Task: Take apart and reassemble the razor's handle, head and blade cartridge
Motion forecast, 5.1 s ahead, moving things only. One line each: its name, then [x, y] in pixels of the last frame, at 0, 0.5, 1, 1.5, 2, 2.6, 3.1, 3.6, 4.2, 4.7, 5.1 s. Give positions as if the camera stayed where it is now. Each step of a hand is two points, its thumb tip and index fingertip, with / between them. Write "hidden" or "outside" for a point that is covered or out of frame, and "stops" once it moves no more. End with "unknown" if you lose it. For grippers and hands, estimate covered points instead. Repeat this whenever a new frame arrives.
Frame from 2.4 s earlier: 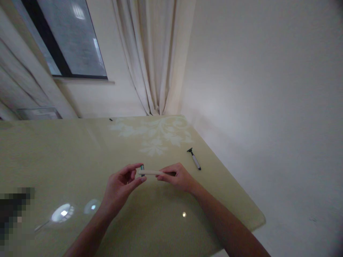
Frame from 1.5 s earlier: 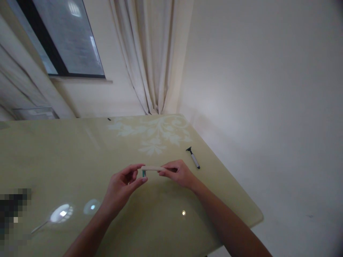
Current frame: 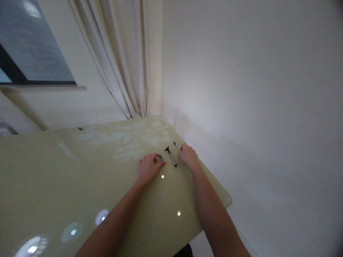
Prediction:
white toothbrush: [179, 149] [178, 152] [179, 154] [172, 159] [172, 159] [172, 159] [172, 159] [172, 159] [158, 163] [117, 173] [123, 175]
black and silver razor handle: [172, 158] [172, 158] [172, 158] [172, 158] [170, 153] [157, 154] [114, 167] [112, 175] stops
razor blade cartridge: [161, 159] [161, 159] [161, 158] [162, 158] [162, 158] [105, 171] [97, 175] stops
razor blade cartridge: [167, 148] [167, 148] [167, 148] [167, 148] [167, 148] [150, 150] [111, 163] stops
left hand: [163, 161]/[160, 157] [162, 161]/[161, 157] [163, 160]/[160, 155] [152, 162]/[158, 165] [164, 164]/[161, 154] [109, 171]/[108, 166] [101, 177]/[102, 172] [102, 178]/[104, 172] stops
right hand: [181, 152]/[181, 151] [180, 152]/[180, 150] [181, 152]/[181, 150] [174, 147]/[175, 147] [171, 151]/[173, 150] [158, 154]/[158, 153] [120, 166]/[119, 164] [149, 152]/[150, 150] [168, 154]/[165, 151] [135, 166]/[132, 164] [133, 164]/[132, 163]

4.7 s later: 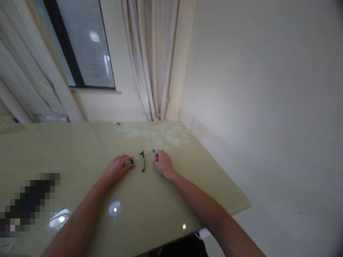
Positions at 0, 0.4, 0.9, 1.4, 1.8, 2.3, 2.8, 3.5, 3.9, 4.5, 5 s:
black and silver razor handle: [143, 163] [143, 163] [143, 163] [143, 163] [143, 160] [142, 159] [157, 158] [153, 164] [165, 160] [192, 160] [192, 162]
razor blade cartridge: [141, 153] [141, 153] [141, 153] [141, 153] [141, 153] [142, 150] [150, 150] [147, 162] [146, 163] [175, 158] [176, 157]
left hand: [134, 164]/[134, 160] [133, 164]/[133, 162] [132, 164]/[132, 161] [131, 163]/[130, 157] [143, 163]/[137, 171] [142, 167]/[138, 174] [146, 165]/[147, 162] [149, 170]/[150, 161] [149, 169]/[149, 159] [178, 159]/[176, 155] unknown
right hand: [157, 160]/[155, 158] [155, 159]/[154, 157] [155, 160]/[153, 158] [153, 161]/[152, 156] [156, 157]/[155, 156] [153, 158]/[152, 162] [152, 158]/[149, 166] [152, 164]/[153, 176] [165, 159]/[163, 171] [190, 159]/[187, 161] [189, 160]/[187, 162]

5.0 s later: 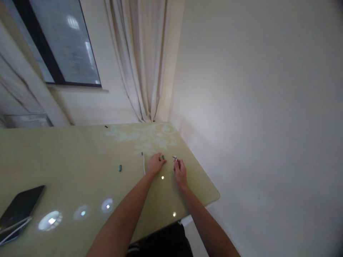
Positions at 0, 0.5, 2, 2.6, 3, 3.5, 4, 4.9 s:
black and silver razor handle: [177, 163] [175, 164] [147, 167] [149, 169] [151, 165] [149, 166] [149, 168] [146, 173]
razor blade cartridge: [121, 168] [121, 168] [140, 165] [139, 168] [140, 166] [139, 166] [138, 166] [136, 169]
right hand: [175, 160]/[174, 162] [175, 161]/[171, 166] [142, 164]/[144, 171] [141, 168]/[141, 171] [143, 164]/[146, 170] [142, 165]/[145, 170] [141, 168]/[143, 172] [138, 172]/[141, 177]

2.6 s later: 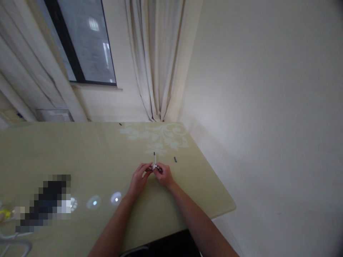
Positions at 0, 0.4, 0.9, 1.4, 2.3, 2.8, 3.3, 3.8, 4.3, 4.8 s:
black and silver razor handle: [159, 169] [162, 166] [160, 166] [160, 168] [157, 173] [152, 171] [151, 173] [151, 174] [152, 173] [157, 173]
left hand: [151, 169]/[153, 164] [152, 168]/[154, 166] [150, 167]/[153, 165] [147, 168]/[149, 164] [150, 174]/[150, 165] [147, 176]/[149, 167] [148, 176]/[149, 168] [147, 178]/[149, 169] [148, 177]/[148, 168] [148, 175]/[148, 167]
right hand: [153, 168]/[152, 171] [155, 164]/[157, 170] [154, 165]/[156, 170] [153, 168]/[154, 172] [150, 172]/[152, 176] [153, 170]/[148, 181] [151, 172]/[146, 181] [152, 171]/[146, 181] [151, 171]/[146, 179] [151, 172]/[148, 176]

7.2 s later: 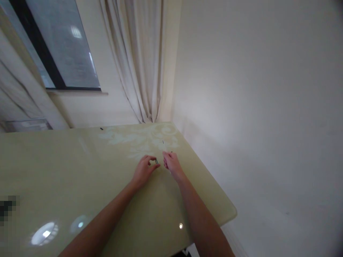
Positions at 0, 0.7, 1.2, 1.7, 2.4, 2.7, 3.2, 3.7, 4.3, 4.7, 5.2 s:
white toothbrush: [164, 151] [158, 157] [158, 156] [157, 157] [152, 164] [152, 162] [150, 168] [152, 164] [153, 163] [152, 166] [154, 162]
razor blade cartridge: [156, 162] [148, 163] [150, 167] [144, 161] stops
left hand: [158, 164]/[156, 160] [151, 165]/[149, 159] [153, 168]/[152, 163] [147, 164]/[146, 157] [143, 165]/[144, 158] stops
right hand: [162, 151]/[165, 160] [151, 162]/[153, 165] [151, 163]/[154, 166] [156, 155]/[155, 164] [152, 163]/[160, 174] [152, 163]/[160, 173] [151, 165]/[159, 175] [151, 164]/[159, 175] stops

